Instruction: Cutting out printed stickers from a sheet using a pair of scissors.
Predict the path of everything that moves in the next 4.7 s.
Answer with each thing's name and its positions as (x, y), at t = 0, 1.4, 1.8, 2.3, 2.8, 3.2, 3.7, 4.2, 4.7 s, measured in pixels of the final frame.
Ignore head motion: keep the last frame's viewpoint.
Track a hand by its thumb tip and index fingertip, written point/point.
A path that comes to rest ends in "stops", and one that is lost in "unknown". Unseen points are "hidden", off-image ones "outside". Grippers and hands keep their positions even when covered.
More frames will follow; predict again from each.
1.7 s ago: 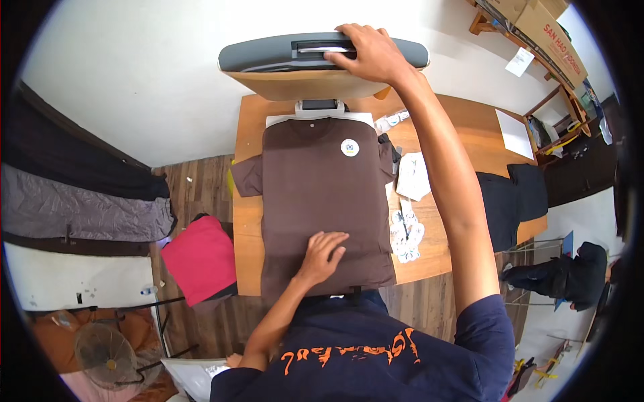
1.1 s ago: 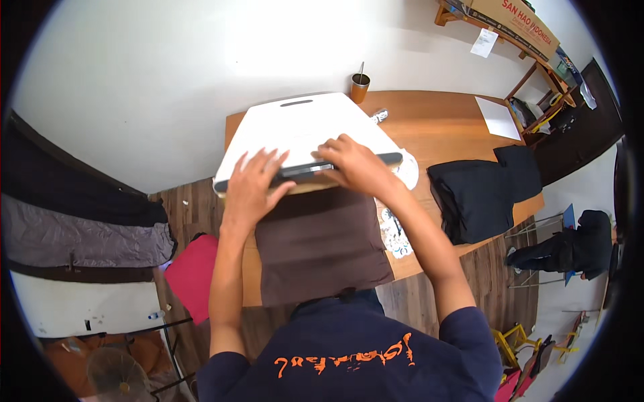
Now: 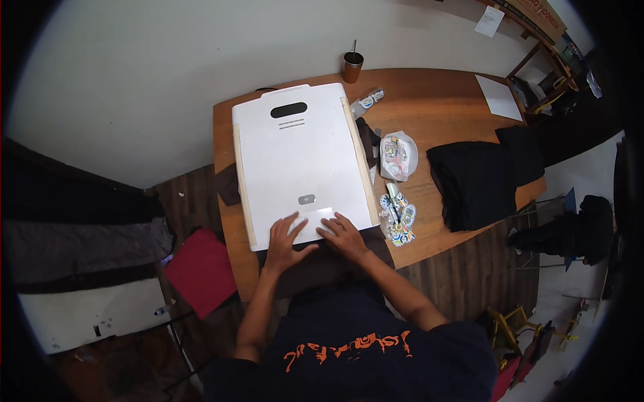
white plastic bag of stickers: (399, 156) (399, 151) (396, 159) (329, 192) stops
small black scissors: (396, 209) (396, 209) (396, 209) (396, 209) (396, 209) (396, 209) (391, 211) (387, 212) (382, 216)
left hand: (309, 243)/(301, 218) (296, 217)/(289, 201) (298, 215)/(291, 200) (303, 214)/(289, 193) (313, 220)/(299, 197) (307, 216)/(292, 195) (289, 209)/(275, 194) (286, 209)/(273, 195) (284, 206)/(272, 194)
right hand: (324, 238)/(314, 227) (389, 168)/(384, 175) (394, 184)/(388, 191) (333, 221)/(327, 232) (332, 212)/(334, 210) (383, 207)/(393, 220) (388, 213)/(396, 211) (380, 215)/(386, 203) (377, 220)/(378, 211)

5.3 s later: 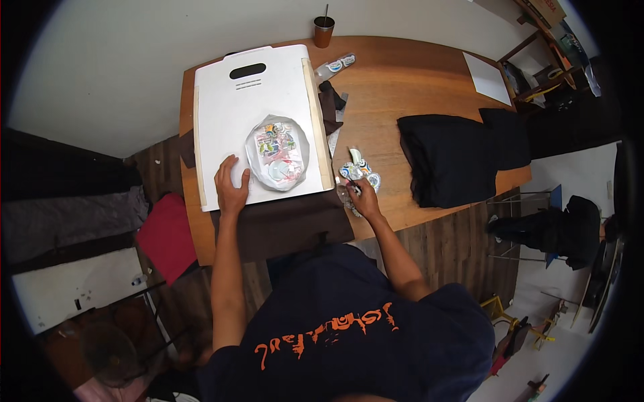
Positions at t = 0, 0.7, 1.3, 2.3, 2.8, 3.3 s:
small black scissors: (352, 186) (360, 151) (319, 168) (308, 190) (303, 183) (300, 188)
right hand: (345, 185)/(347, 180) (345, 146)/(344, 149) (304, 164)/(306, 160) (313, 181)/(299, 191) (312, 183)/(296, 189) (311, 186)/(298, 197)

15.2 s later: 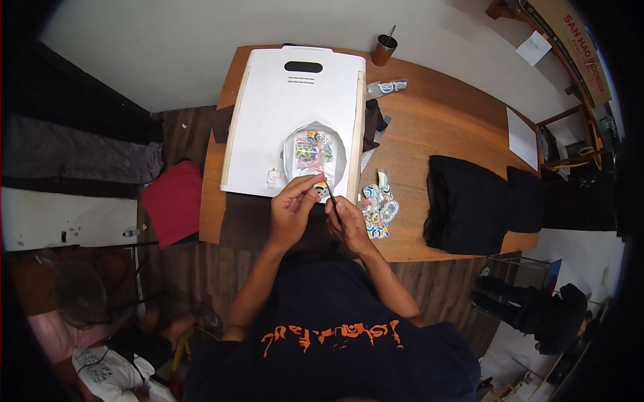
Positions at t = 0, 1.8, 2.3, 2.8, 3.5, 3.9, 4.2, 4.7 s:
small black scissors: (332, 199) (334, 199) (334, 199) (333, 199) (334, 199) (336, 199) (342, 199) (353, 195)
right hand: (336, 200)/(322, 209) (337, 198)/(323, 207) (336, 199)/(322, 208) (336, 198)/(323, 208) (337, 198)/(323, 207) (340, 196)/(325, 206) (341, 193)/(324, 199) (325, 194)/(324, 189)

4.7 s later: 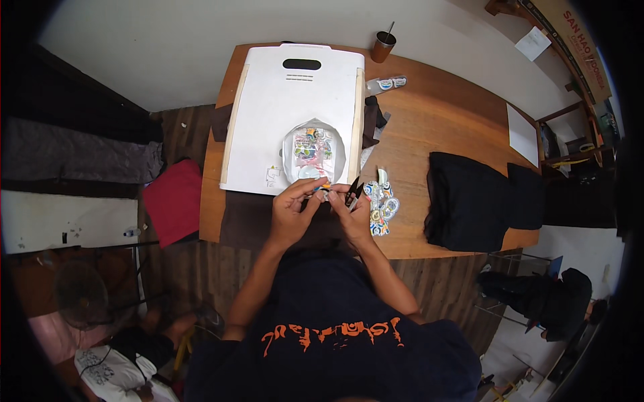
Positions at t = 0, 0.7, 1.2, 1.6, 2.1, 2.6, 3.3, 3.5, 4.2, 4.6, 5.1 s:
small black scissors: (353, 193) (357, 193) (360, 188) (343, 194) (331, 196) stops
right hand: (325, 192)/(324, 187) (327, 190)/(328, 187) (338, 186)/(338, 188) (341, 184)/(328, 183) (332, 197)/(321, 204) stops

